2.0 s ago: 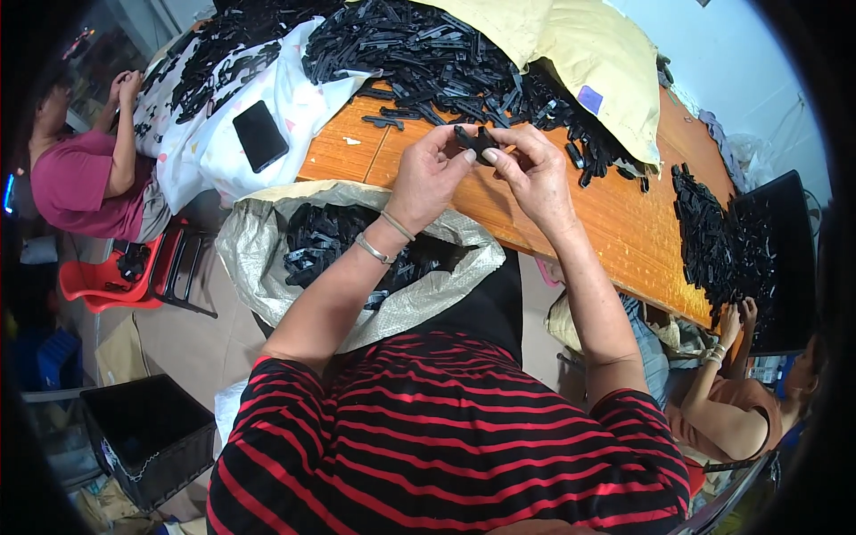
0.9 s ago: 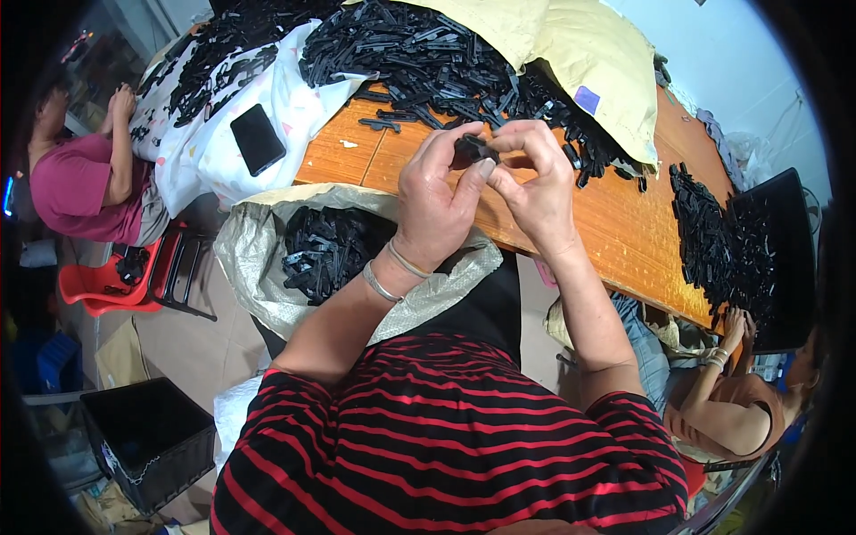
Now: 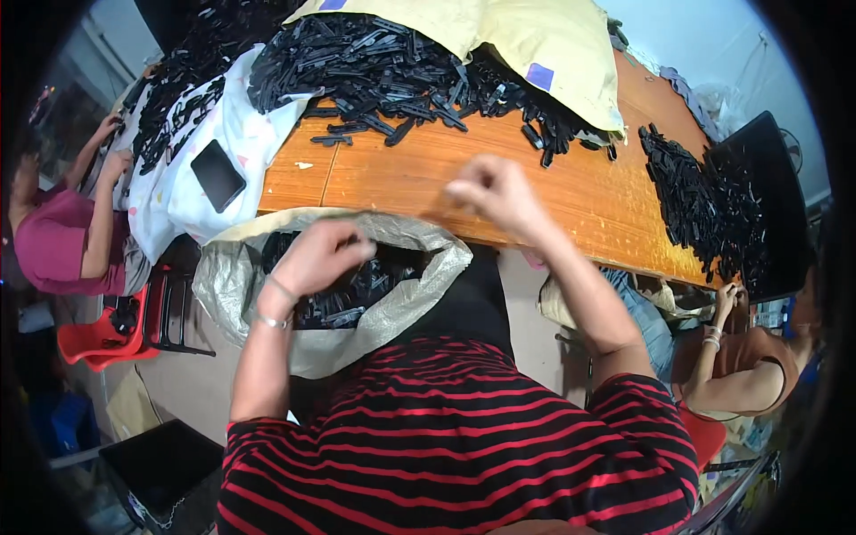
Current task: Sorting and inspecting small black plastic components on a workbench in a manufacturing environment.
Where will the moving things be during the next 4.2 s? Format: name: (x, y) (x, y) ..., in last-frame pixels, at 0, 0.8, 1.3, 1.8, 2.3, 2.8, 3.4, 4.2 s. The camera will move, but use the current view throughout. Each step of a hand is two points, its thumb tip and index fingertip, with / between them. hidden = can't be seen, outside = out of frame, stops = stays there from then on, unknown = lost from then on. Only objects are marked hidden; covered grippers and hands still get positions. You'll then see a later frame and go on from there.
short black plastic clip piece: (532, 136) (485, 162) (483, 174) (480, 184) (441, 151) (433, 151) (420, 154) hidden
left hand: (363, 237)/(360, 243) (409, 132)/(399, 125) (415, 151)/(408, 143) (426, 156)/(424, 150) (434, 162)/(433, 149) (433, 158)/(429, 140) (427, 160)/(423, 145) (399, 193)/(399, 189)
right hand: (452, 188)/(467, 190) (494, 173)/(502, 163) (493, 178)/(495, 170) (483, 195)/(491, 179) (447, 159)/(449, 145) (439, 163)/(448, 149) (424, 171)/(430, 151) (504, 127)/(507, 115)

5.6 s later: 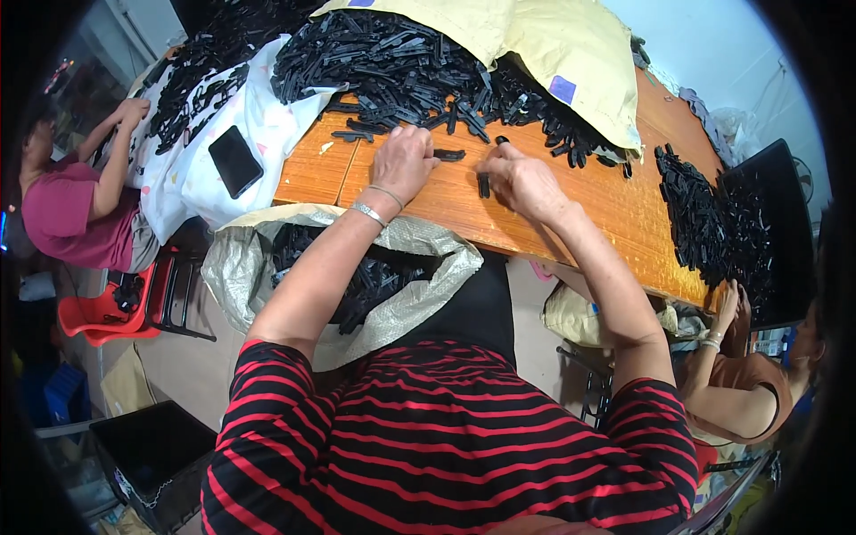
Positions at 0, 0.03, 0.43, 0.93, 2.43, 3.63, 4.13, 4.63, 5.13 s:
long black plastic clip piece: (445, 154) (446, 153) (452, 157) (459, 190) (436, 169) (433, 164) (433, 165) (393, 221) hidden
short black plastic clip piece: (483, 183) (484, 185) (488, 180) (492, 177) (462, 174) (455, 171) (454, 170) (406, 229) hidden
left hand: (434, 159)/(424, 151) (435, 161)/(425, 153) (443, 159)/(430, 155) (448, 192)/(435, 180) (456, 180)/(451, 155) (452, 174)/(448, 147) (444, 174)/(440, 147) (394, 221)/(396, 207) (405, 148)/(404, 135)
right hand: (498, 174)/(492, 159) (497, 180)/(489, 165) (493, 189)/(494, 174) (493, 188)/(499, 178) (462, 182)/(458, 162) (457, 177)/(459, 157) (442, 182)/(454, 171) (403, 247)/(421, 235) (503, 147)/(511, 138)

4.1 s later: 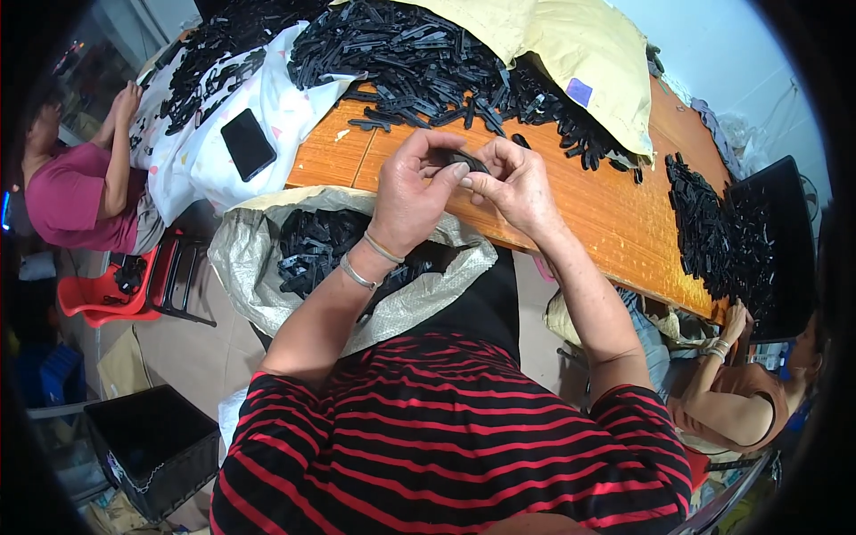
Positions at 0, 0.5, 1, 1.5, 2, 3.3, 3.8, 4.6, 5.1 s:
long black plastic clip piece: (452, 158) (409, 212) hidden hidden hidden hidden hidden hidden hidden
short black plastic clip piece: (472, 165) (421, 221) hidden hidden hidden hidden hidden hidden hidden
short black plastic clip piece: (520, 142) (520, 142) (520, 142) (510, 170) (517, 190) (465, 164) (417, 210) hidden hidden
long black plastic clip piece: hidden hidden hidden hidden (454, 153) (455, 160) (408, 205) hidden hidden
handful of black plastic pieces: hidden hidden hidden hidden hidden hidden hidden (529, 72) (538, 138)
left hand: (462, 168)/(460, 140) (410, 212)/(412, 198) (421, 141)/(421, 127) (451, 121)/(447, 117) (444, 155)/(442, 144) (469, 171)/(463, 151) (418, 164)/(421, 184) (395, 187)/(394, 181) (468, 130)/(483, 122)
right hand: (459, 176)/(472, 166) (417, 238)/(435, 227) (517, 146)/(526, 137) (506, 169)/(507, 157) (520, 196)/(525, 184) (467, 178)/(477, 160) (438, 207)/(446, 196) (508, 70)/(517, 63) (514, 118)/(515, 103)

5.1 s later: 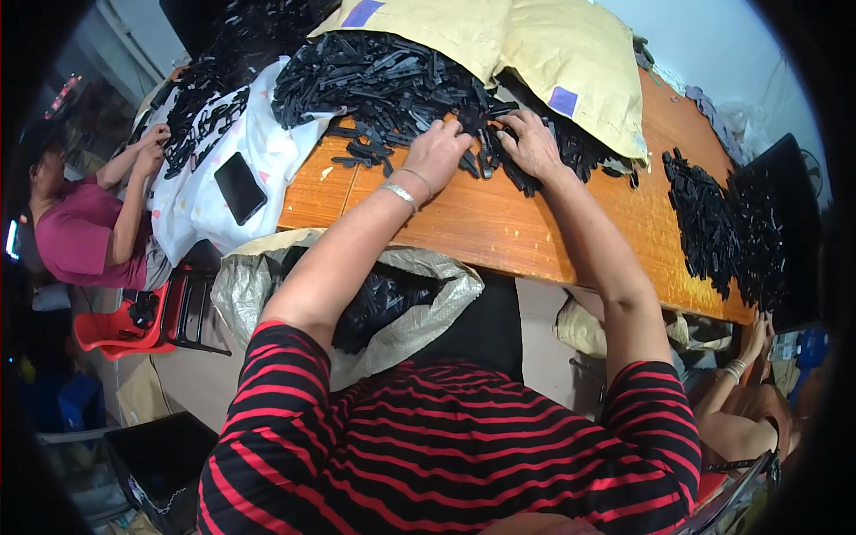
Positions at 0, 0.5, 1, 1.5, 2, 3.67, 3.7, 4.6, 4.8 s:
handful of black plastic pieces: (516, 158) (517, 176) (488, 160) stops
long black plastic clip piece: hidden (450, 177) (453, 178) (460, 170) (465, 168) hidden hidden hidden hidden
short black plastic clip piece: hidden hidden (517, 190) (498, 188) (491, 168) hidden hidden hidden hidden
left hand: (454, 152)/(468, 142) (439, 183)/(437, 168) (454, 178)/(441, 173) (456, 173)/(449, 166) (469, 181)/(473, 164) (363, 269)/(362, 264) (367, 260)/(366, 253) (453, 208)/(447, 200) (444, 210)/(438, 200)
right hand: (500, 133)/(500, 117) (525, 165)/(524, 149) (517, 198)/(522, 186) (506, 199)/(513, 188) (486, 168)/(492, 159) (433, 251)/(445, 245) (447, 239)/(458, 232) (481, 193)/(487, 178) (480, 197)/(485, 180)

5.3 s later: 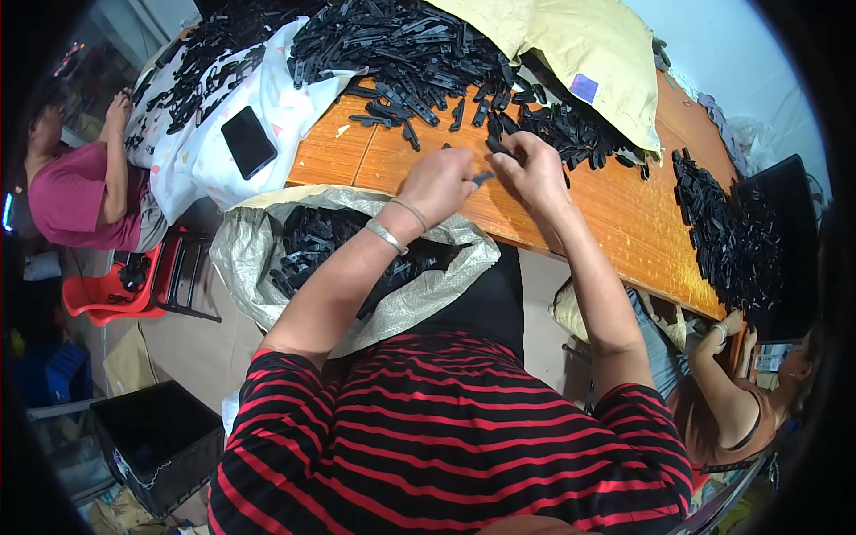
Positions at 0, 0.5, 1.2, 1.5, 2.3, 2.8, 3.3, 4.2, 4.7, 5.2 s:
long black plastic clip piece: (479, 178) (462, 149) (449, 157) (435, 155) (423, 179) (425, 166) (425, 175) (432, 182) (398, 193) (409, 178)
short black plastic clip piece: (498, 147) (481, 157) (460, 158) (446, 155) (480, 166) (452, 172) (442, 181) (443, 186) (409, 196) (424, 183)
left hand: (470, 183)/(466, 173) (468, 165)/(468, 139) (466, 168)/(461, 149) (460, 165)/(455, 146) (431, 185)/(431, 177) (440, 175)/(446, 157) (447, 190)/(439, 153) (441, 197)/(441, 168) (419, 204)/(415, 187) (421, 186)/(425, 169)
right hand: (496, 159)/(504, 149) (480, 170)/(487, 155) (458, 179)/(468, 161) (446, 172)/(458, 160) (479, 179)/(483, 173) (460, 181)/(458, 166) (454, 193)/(454, 174) (444, 195)/(451, 170) (412, 213)/(428, 197) (425, 198)/(431, 176)

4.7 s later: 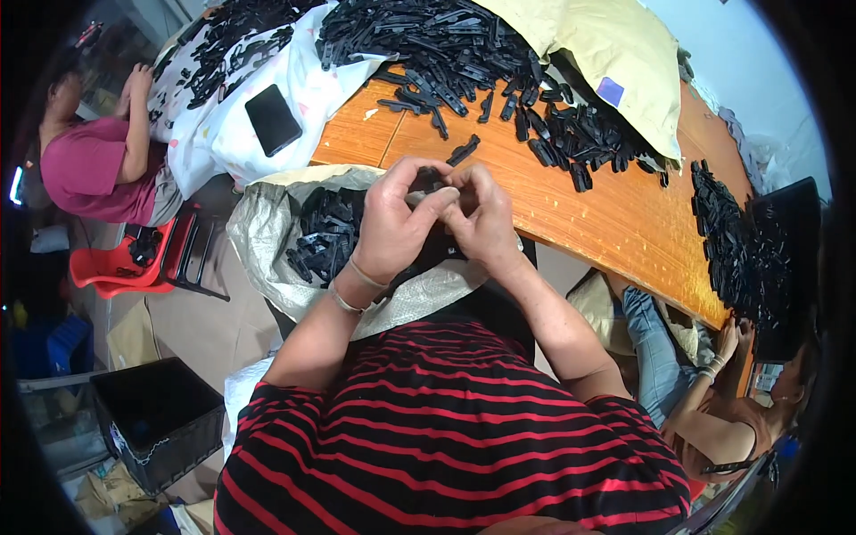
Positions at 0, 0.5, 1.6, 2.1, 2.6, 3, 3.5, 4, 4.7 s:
long black plastic clip piece: (428, 178) (443, 163) (414, 176) hidden hidden hidden hidden hidden hidden
short black plastic clip piece: (437, 182) (455, 170) (419, 180) hidden hidden hidden hidden hidden hidden
long black plastic clip piece: (463, 150) (463, 150) (463, 150) (463, 150) (472, 151) (477, 139) (477, 144) (463, 138) (455, 167)
short black plastic clip piece: hidden hidden (539, 152) (535, 147) (521, 158) (515, 144) (494, 142) (485, 147) (464, 172)
left hand: (446, 192)/(443, 174) (450, 174)/(454, 157) (430, 178)/(427, 161) (428, 159)/(427, 152) (461, 149)/(451, 141) (469, 154)/(466, 145) (482, 153)/(483, 141) (472, 148)/(475, 128) (466, 174)/(466, 156)
right hand: (437, 201)/(453, 186) (451, 186)/(458, 165) (441, 197)/(442, 175) (534, 154)/(541, 140) (531, 164)/(520, 147) (512, 155)/(517, 139) (492, 154)/(495, 144) (492, 157)/(489, 142) (461, 188)/(470, 167)

